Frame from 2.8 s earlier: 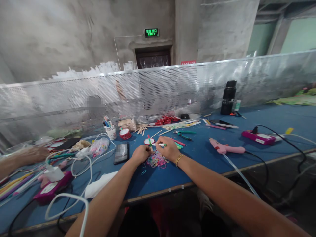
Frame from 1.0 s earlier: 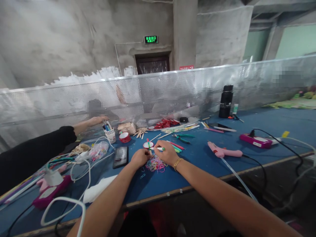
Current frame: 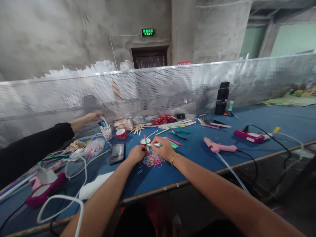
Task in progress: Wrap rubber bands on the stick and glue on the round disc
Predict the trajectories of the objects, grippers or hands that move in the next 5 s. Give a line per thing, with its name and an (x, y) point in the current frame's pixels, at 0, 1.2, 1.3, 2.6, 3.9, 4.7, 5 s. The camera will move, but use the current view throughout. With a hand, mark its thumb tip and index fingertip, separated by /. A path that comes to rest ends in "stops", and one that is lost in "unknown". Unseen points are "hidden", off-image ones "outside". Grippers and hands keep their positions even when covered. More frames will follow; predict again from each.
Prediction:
white marker with green end: (156, 144) (157, 143) (158, 143) (163, 146) (158, 147) stops
right hand: (153, 144)/(154, 146) (154, 142)/(150, 140) (154, 142)/(150, 140) (158, 143)/(155, 144) (153, 146)/(153, 146) (155, 146)/(156, 148) (155, 145)/(157, 149)

